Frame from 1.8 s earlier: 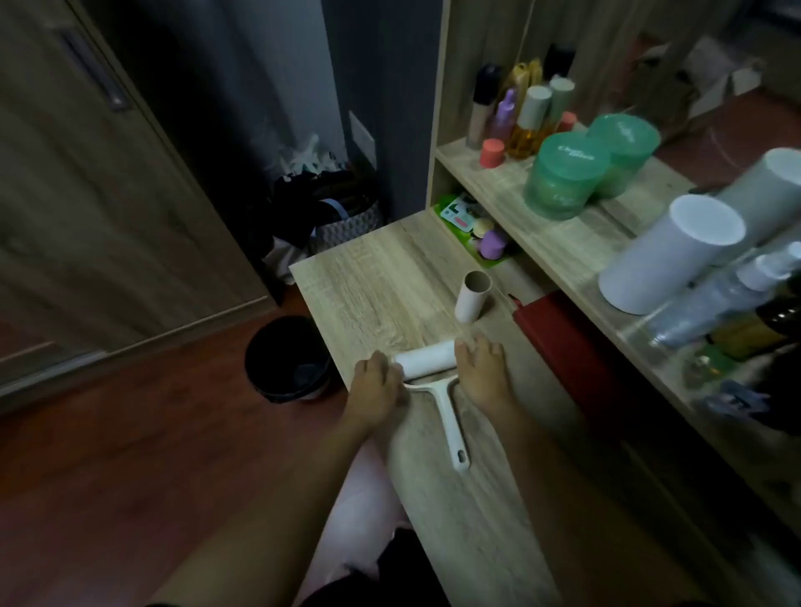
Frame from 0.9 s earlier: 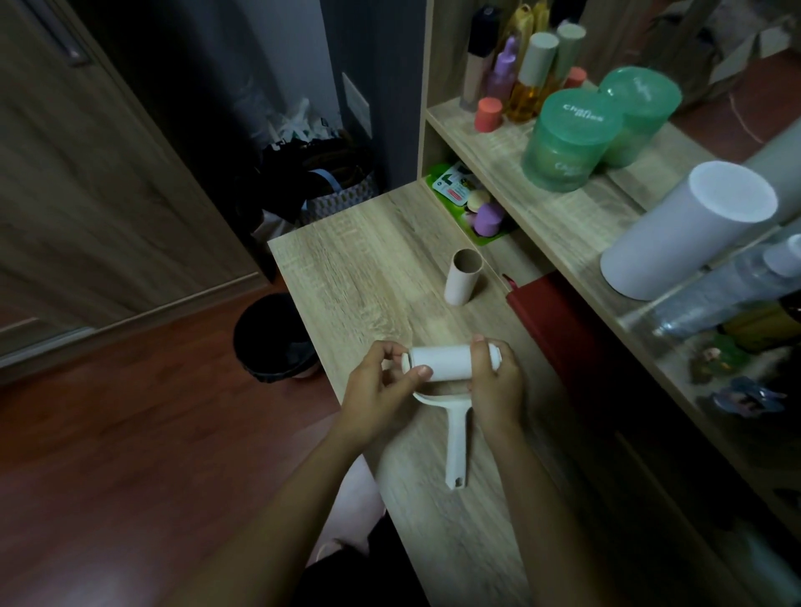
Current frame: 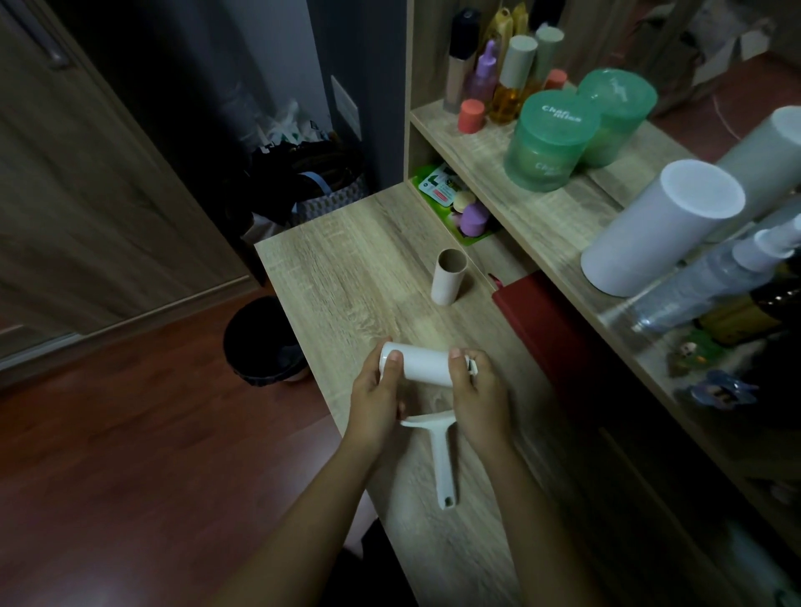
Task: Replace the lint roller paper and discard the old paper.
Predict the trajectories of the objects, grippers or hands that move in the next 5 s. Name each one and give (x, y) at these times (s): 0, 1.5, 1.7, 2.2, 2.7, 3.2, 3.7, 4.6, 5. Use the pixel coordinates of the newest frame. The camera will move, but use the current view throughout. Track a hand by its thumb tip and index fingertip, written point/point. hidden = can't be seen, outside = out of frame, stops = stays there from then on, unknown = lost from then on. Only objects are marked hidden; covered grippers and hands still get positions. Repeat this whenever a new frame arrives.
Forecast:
white lint paper roll: (425, 365) (405, 346) (395, 345) (385, 348) (429, 339) (466, 331) (413, 319) (289, 346) (285, 357)
white lint roller handle: (438, 429) (458, 449) stops
round white end cap: (472, 367) (449, 348) (440, 346) (439, 355) stops
round white end cap: (383, 359) (365, 343) (354, 342) (344, 346) (377, 333) (400, 374) (421, 374) stops
left hand: (397, 350)/(397, 337) (379, 338)/(380, 329) (365, 338)/(365, 332) (358, 338)/(356, 332) (392, 340)/(384, 321) (413, 389)/(406, 356) (335, 338)/(317, 312) (229, 332)/(214, 327) (231, 348)/(227, 348)
right hand: (456, 350)/(452, 350) (450, 343)/(447, 329) (443, 340)/(442, 328) (453, 329)/(460, 323) (442, 328)/(448, 325) (478, 326)/(486, 331) (400, 313)/(406, 317) (260, 337)/(274, 338) (268, 342)/(285, 337)

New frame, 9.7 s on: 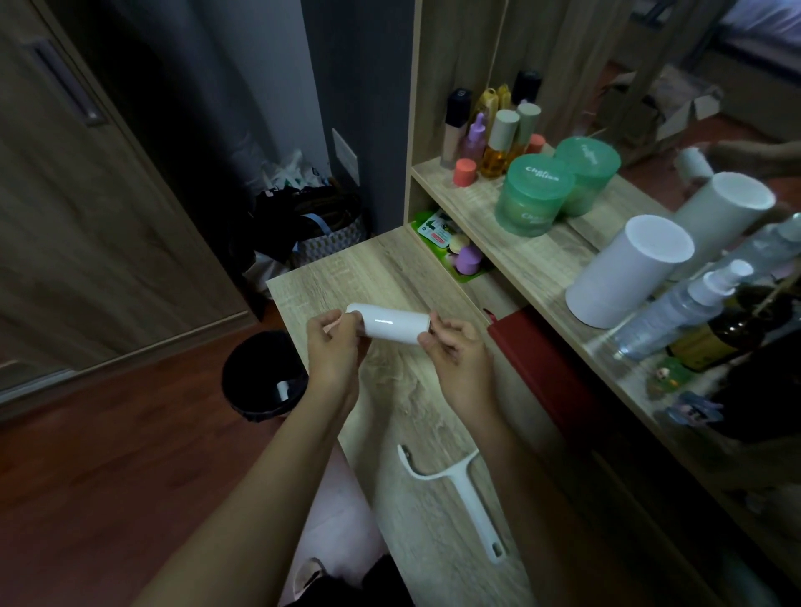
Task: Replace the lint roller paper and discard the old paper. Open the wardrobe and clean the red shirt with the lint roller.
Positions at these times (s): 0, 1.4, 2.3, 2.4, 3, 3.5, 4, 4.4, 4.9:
white lint paper roll: (389, 324) (384, 351) (380, 340) (377, 338) (379, 336) (376, 316) (358, 300) (271, 271) (160, 194)
white lint roller handle: (458, 474) (449, 409) (418, 393) (414, 391) (405, 379) (390, 368) (383, 346) (289, 317) (154, 228)
round white end cap: (428, 328) (397, 382) hidden hidden hidden hidden hidden hidden hidden
round white end cap: (349, 315) (365, 319) hidden hidden hidden hidden hidden hidden hidden
left hand: (357, 314)/(354, 312) (370, 330)/(363, 323) (398, 374)/(373, 312) (391, 378)/(373, 315) (382, 373)/(359, 315) (356, 342)/(355, 274) (265, 283)/(266, 243) (137, 275)/(150, 241) outside/(7, 192)
right hand: (423, 333)/(431, 310) (460, 371)/(455, 382) (426, 349)/(429, 363) (425, 347)/(427, 357) (401, 351)/(397, 363) (379, 392)/(393, 406) (369, 371)/(382, 391) (268, 340)/(280, 369) (137, 248)/(154, 278)

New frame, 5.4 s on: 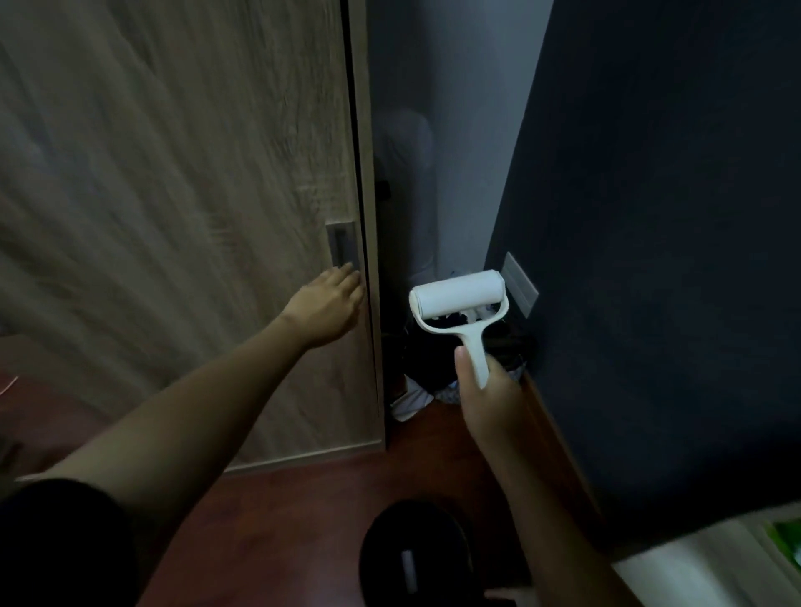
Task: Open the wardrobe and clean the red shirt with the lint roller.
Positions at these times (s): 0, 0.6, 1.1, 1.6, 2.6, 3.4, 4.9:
white lint paper roll: (459, 294) (413, 245) (262, 217) (116, 178) (207, 117) outside outside
white lint roller handle: (471, 334) (422, 280) (273, 258) (136, 223) (223, 159) outside (20, 52)
wooden sliding wardrobe door: (206, 225) (197, 193) outside outside outside stops
red polo shirt: hidden hidden (170, 194) (170, 194) (65, 93) outside outside
left hand: (352, 305)/(355, 280) (315, 286)/(308, 288) (181, 306)/(185, 308) (38, 308)/(63, 292) (95, 158)/(99, 170) outside outside
right hand: (462, 346)/(457, 365) (409, 291)/(405, 312) (260, 269)/(263, 299) (130, 241)/(129, 277) (213, 174)/(214, 207) outside (40, 81)/(46, 106)

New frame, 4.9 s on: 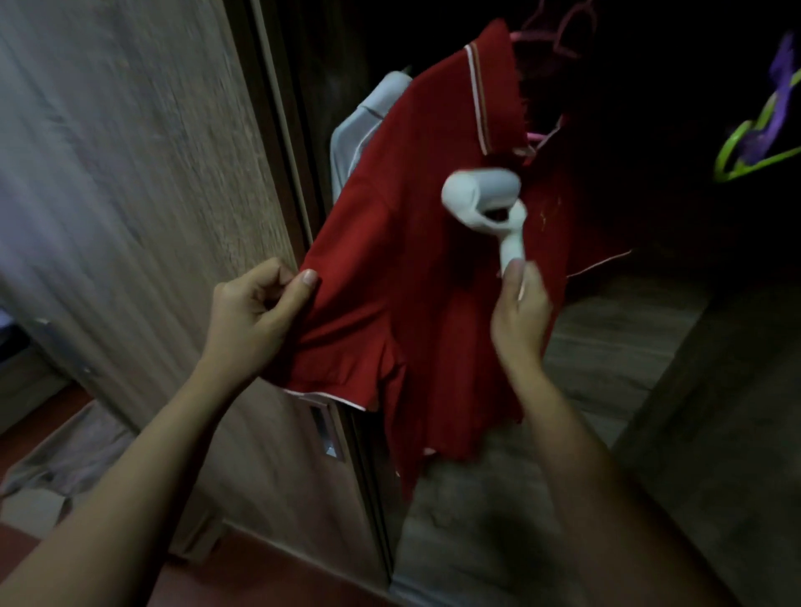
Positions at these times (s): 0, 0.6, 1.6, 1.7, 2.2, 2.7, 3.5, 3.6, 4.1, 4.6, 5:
white lint paper roll: (484, 189) (411, 429) (466, 302) (503, 237) (492, 291) (468, 354) (465, 378) (491, 294) (441, 397) (421, 263) (427, 200)
white lint roller handle: (511, 232) (434, 440) (490, 323) (530, 263) (514, 314) (486, 371) (482, 391) (509, 312) (462, 411) (452, 299) (460, 241)
red polo shirt: (438, 269) (457, 257) (450, 275) (452, 271) (451, 266) (448, 261) (454, 260) (452, 266) stops
left hand: (308, 267)/(288, 301) (312, 272)/(289, 305) (315, 280)/(294, 309) (315, 280)/(294, 307) (319, 281)/(299, 307) (315, 277)/(293, 305) (316, 276)/(291, 309) (315, 275)/(292, 306) (319, 279)/(296, 310) (314, 277)/(298, 303) (316, 273)/(296, 305)
right hand: (517, 264)/(502, 284) (437, 437)/(443, 449) (498, 340)/(495, 362) (551, 272)/(540, 295) (526, 330)/(515, 351) (498, 383)/(491, 401) (496, 372)/(496, 387) (516, 323)/(513, 339) (475, 415)/(472, 430) (460, 324)/(456, 350) (469, 272)/(457, 296)

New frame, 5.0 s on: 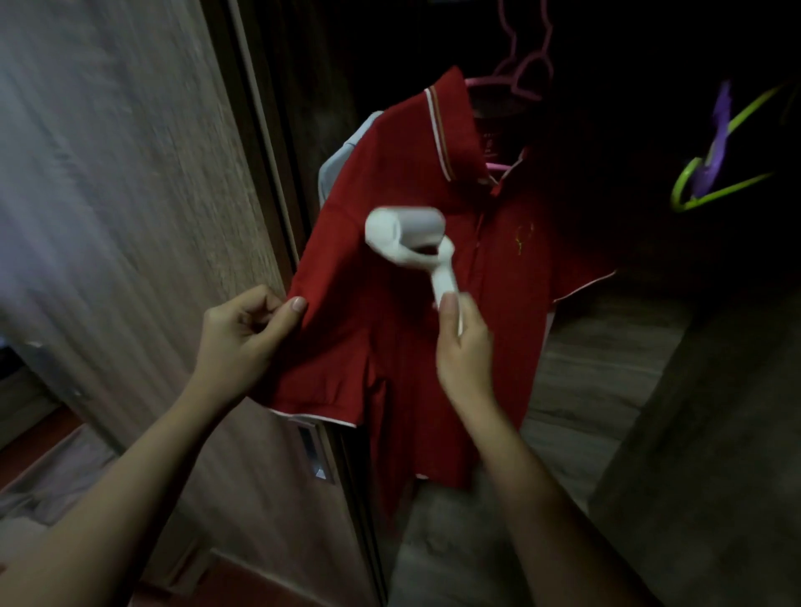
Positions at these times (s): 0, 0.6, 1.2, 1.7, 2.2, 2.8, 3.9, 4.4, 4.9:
white lint paper roll: (408, 227) (385, 225) (441, 226) (414, 419) (441, 248) (480, 221) (459, 195) (402, 219) (356, 290)
white lint roller handle: (441, 265) (423, 265) (471, 265) (430, 435) (467, 280) (499, 254) (483, 221) (435, 248) (389, 321)
red polo shirt: (432, 294) (429, 300) (428, 285) (428, 275) (426, 279) (419, 299) (436, 285) (436, 293) (428, 297)
left hand: (299, 298)/(280, 329) (291, 293)/(282, 327) (293, 296)/(276, 327) (295, 298)/(275, 329) (295, 299)/(277, 333) (296, 310)/(276, 340) (305, 291)/(281, 319) (301, 299)/(274, 331) (290, 302)/(264, 332)
right hand: (448, 295)/(438, 318) (434, 291)/(427, 315) (473, 297)/(466, 315) (443, 429)/(446, 437) (473, 309)/(468, 324) (505, 282)/(485, 296) (478, 253)/(451, 277) (447, 269)/(424, 299) (408, 346)/(390, 366)

